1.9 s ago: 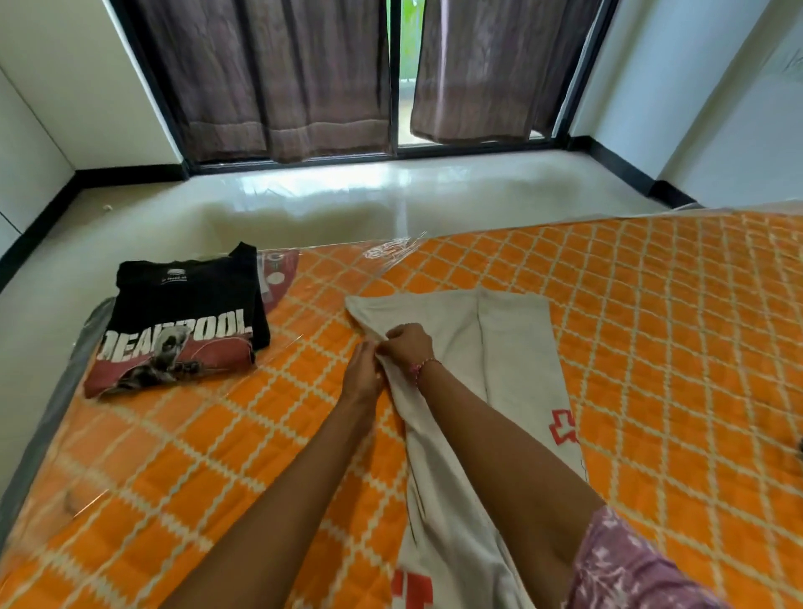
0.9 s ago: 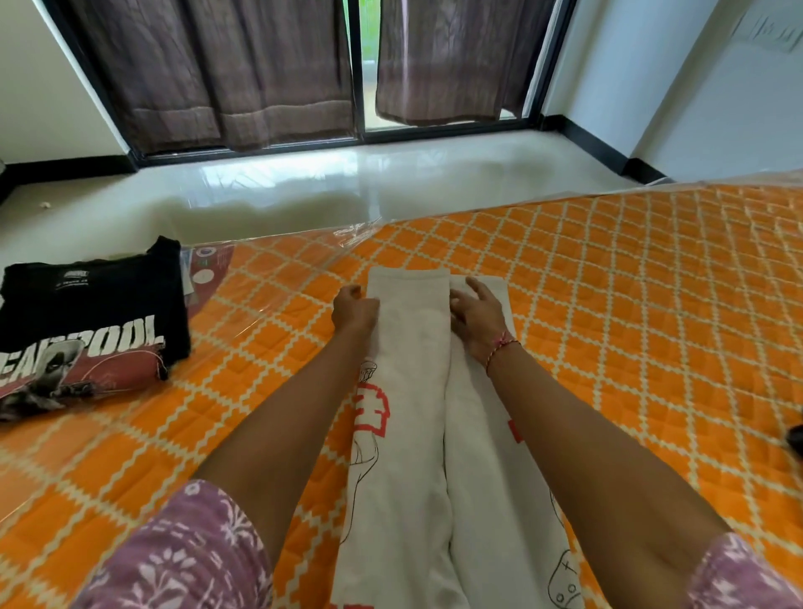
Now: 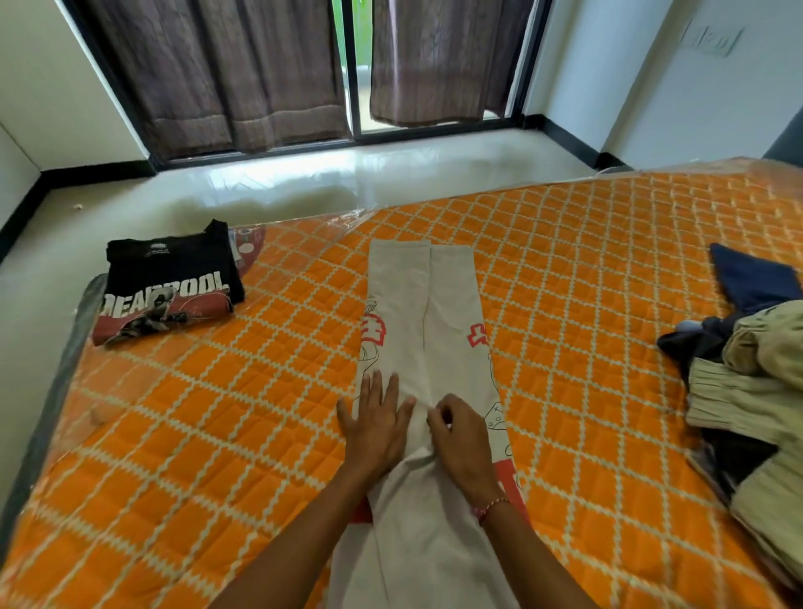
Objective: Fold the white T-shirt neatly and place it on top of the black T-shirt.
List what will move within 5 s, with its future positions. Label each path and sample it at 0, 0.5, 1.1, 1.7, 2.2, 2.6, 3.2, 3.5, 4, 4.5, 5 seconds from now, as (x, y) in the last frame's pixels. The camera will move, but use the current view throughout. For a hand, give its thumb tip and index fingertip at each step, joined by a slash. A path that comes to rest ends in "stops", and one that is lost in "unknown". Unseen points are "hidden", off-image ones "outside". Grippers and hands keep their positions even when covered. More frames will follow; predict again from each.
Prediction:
white printed T-shirt: (424, 427) (426, 426) (428, 389) (425, 386) (427, 358) (428, 360) (432, 476) (434, 502) (434, 529) (439, 541) (444, 515)
left hand: (408, 396)/(394, 368) (417, 395)/(408, 365) (421, 355)/(403, 323) (413, 339)/(401, 317) (404, 272)/(383, 243) (396, 256)/(389, 249) (379, 436)/(390, 415) (363, 440)/(379, 396) (359, 507)/(384, 466) outside/(389, 546) outside/(404, 578)
right hand: (429, 408)/(432, 423) (447, 398)/(448, 396) (421, 313)/(416, 316) (429, 291)/(428, 284) (439, 261)/(471, 242) (453, 253)/(458, 249) (485, 439)/(469, 408) (492, 451)/(477, 408) (482, 498)/(465, 456) outside/(488, 554) (507, 561)/(488, 548)

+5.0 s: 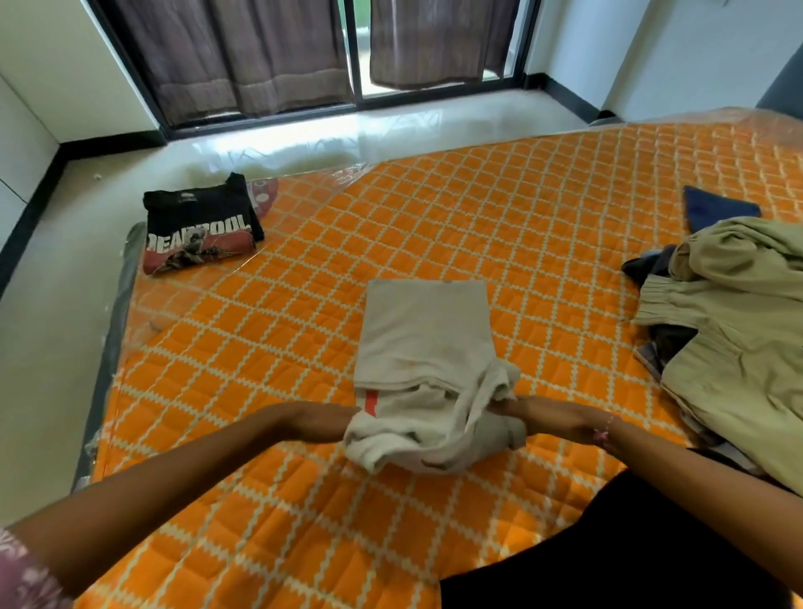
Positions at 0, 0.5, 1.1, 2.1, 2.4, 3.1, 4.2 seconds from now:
white printed T-shirt: (429, 377) (434, 344) (430, 349) (431, 350) (431, 346) (294, 265) (211, 224)
left hand: (386, 434)/(400, 423) (384, 308)/(382, 325) (378, 298)/(368, 299) (372, 310)/(341, 319) (392, 340)/(387, 346) (224, 264)/(208, 246) (156, 246)/(146, 233)
right hand: (474, 401)/(463, 403) (492, 309)/(493, 324) (479, 290)/(485, 298) (481, 310)/(494, 338) (472, 348)/(469, 348) (307, 255)/(306, 234) (253, 228)/(250, 208)

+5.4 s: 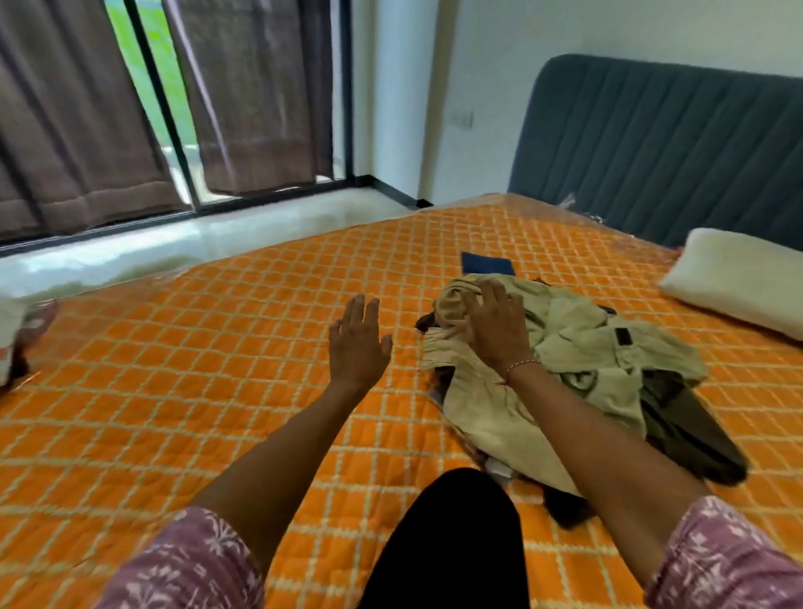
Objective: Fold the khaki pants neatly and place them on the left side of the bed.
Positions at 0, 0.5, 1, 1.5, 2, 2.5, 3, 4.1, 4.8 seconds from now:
khaki pants: (552, 364) (548, 377) (520, 353) (374, 312) (243, 271) (216, 298) (216, 328) (245, 337) (239, 342)
left hand: (388, 326)/(370, 292) (450, 338)/(425, 288) unknown
right hand: (480, 336)/(473, 310) (512, 290)/(508, 286) (385, 270)/(381, 254) (356, 281)/(364, 259) (138, 190)/(117, 149) (52, 264)/outside (108, 240)/(126, 159) (147, 116)/(146, 108) (100, 104)/(122, 134)

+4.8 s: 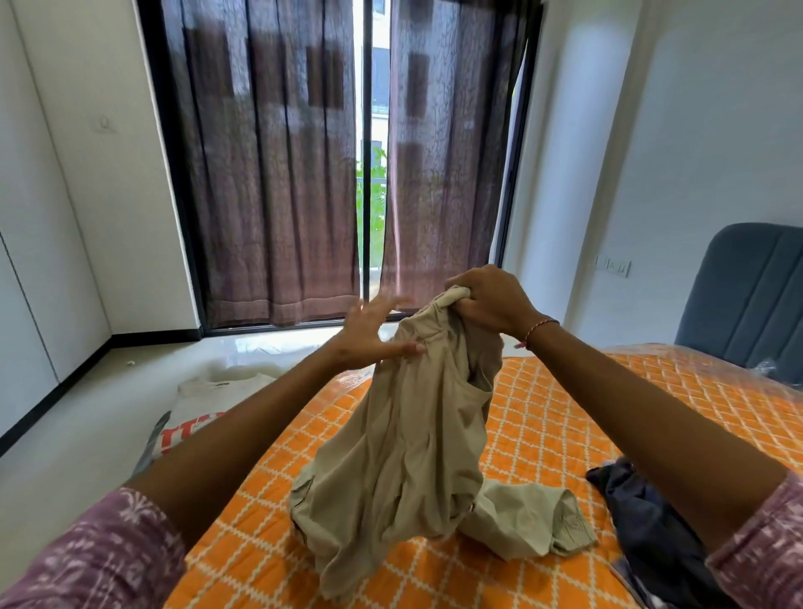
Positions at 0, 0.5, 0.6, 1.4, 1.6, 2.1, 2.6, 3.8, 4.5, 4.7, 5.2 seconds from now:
khaki pants: (408, 446) (415, 455) (418, 448) (396, 354) (399, 355) (431, 382) (406, 377) (422, 405) (421, 376) (422, 408) (426, 367)
left hand: (430, 350)/(416, 307) (376, 427)/(375, 384) (363, 427)/(366, 379) (296, 222)/(310, 227) (320, 202)/(331, 205) (409, 184)/(412, 186) (348, 221)/(362, 229) (342, 291)/(355, 260) (356, 269)/(366, 279) (351, 282)/(364, 286) (361, 241)/(370, 240)
right hand: (450, 295)/(447, 307) (462, 303)/(470, 308) (465, 301)/(474, 303) (513, 218)/(503, 226) (498, 205)/(496, 213) (395, 196)/(390, 183) (439, 257)/(431, 259) (481, 304)/(451, 321) (460, 245)/(454, 244) (478, 260)/(477, 263) (503, 215)/(521, 232)

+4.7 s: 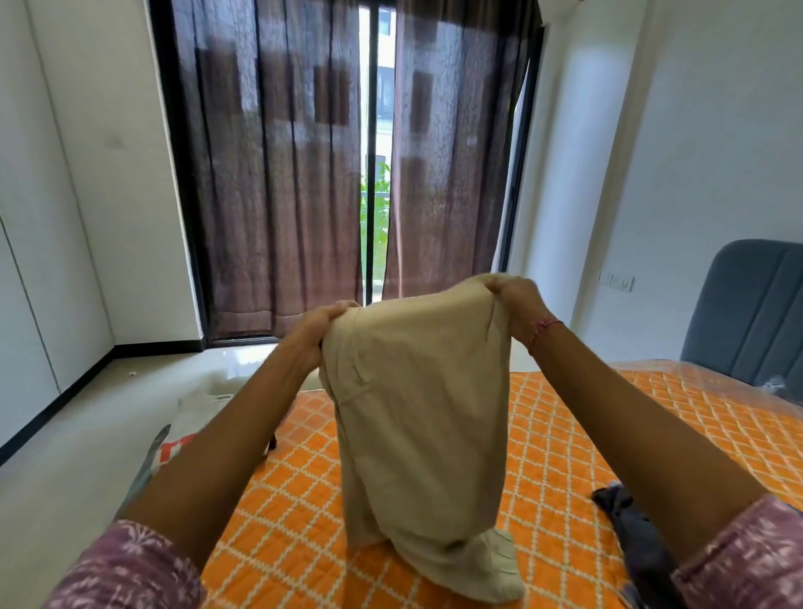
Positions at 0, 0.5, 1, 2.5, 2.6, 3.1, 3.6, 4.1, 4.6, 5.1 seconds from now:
khaki pants: (424, 427) (427, 386) (409, 414) (416, 395) (424, 402) (431, 418) (399, 425) (361, 415) (381, 314) (383, 516)
left hand: (353, 299)/(367, 302) (364, 258)/(374, 257) (372, 259)/(373, 270) (350, 250)/(341, 236) (422, 281)/(401, 267) (419, 284)/(425, 281) (370, 268)/(377, 284) (325, 281)/(315, 299) (336, 273)/(336, 282) outside
right hand: (481, 278)/(480, 281) (506, 235)/(524, 250) (486, 262)/(508, 259) (464, 265)/(466, 269) (452, 266)/(456, 272) (449, 275)/(445, 249) (472, 331)/(465, 323) (419, 302)/(425, 309) (450, 263)/(438, 256) outside

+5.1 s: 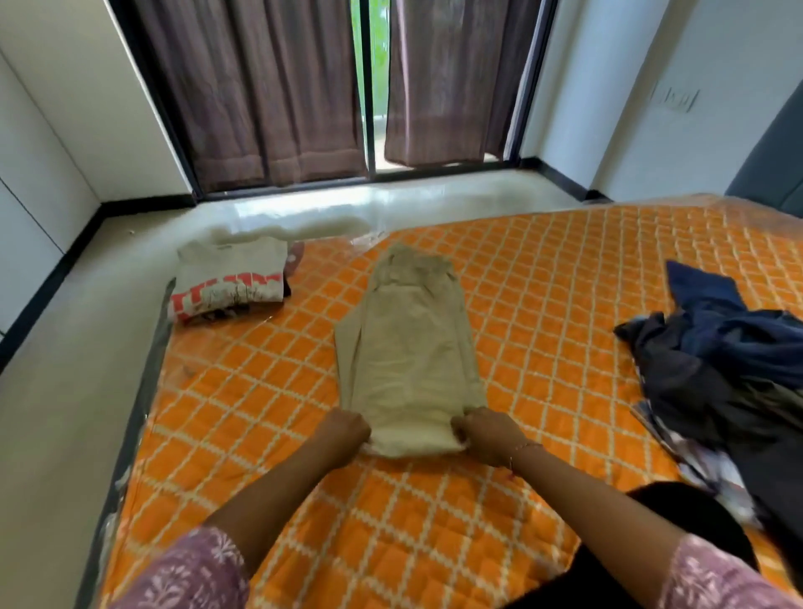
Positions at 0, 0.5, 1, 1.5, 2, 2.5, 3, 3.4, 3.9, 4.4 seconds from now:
khaki pants: (409, 355) (423, 425) (425, 416) (425, 399) (427, 403) (425, 401) (421, 415) (416, 400) (420, 404) (449, 432)
left hand: (353, 440)/(354, 437) (392, 408)/(386, 403) (383, 338)/(373, 337) (390, 308)/(382, 312) (401, 321)/(381, 327) (378, 326)/(367, 317) (396, 373)/(392, 347) (417, 463)/(411, 437) (398, 518)/(391, 497) (399, 447)/(397, 427)
right hand: (467, 439)/(462, 434) (454, 393)/(448, 391) (435, 327)/(441, 323) (449, 304)/(445, 304) (453, 310)/(455, 317) (446, 309)/(447, 305) (421, 353)/(426, 332) (420, 441)/(421, 418) (446, 530)/(438, 479) (482, 424)/(475, 430)

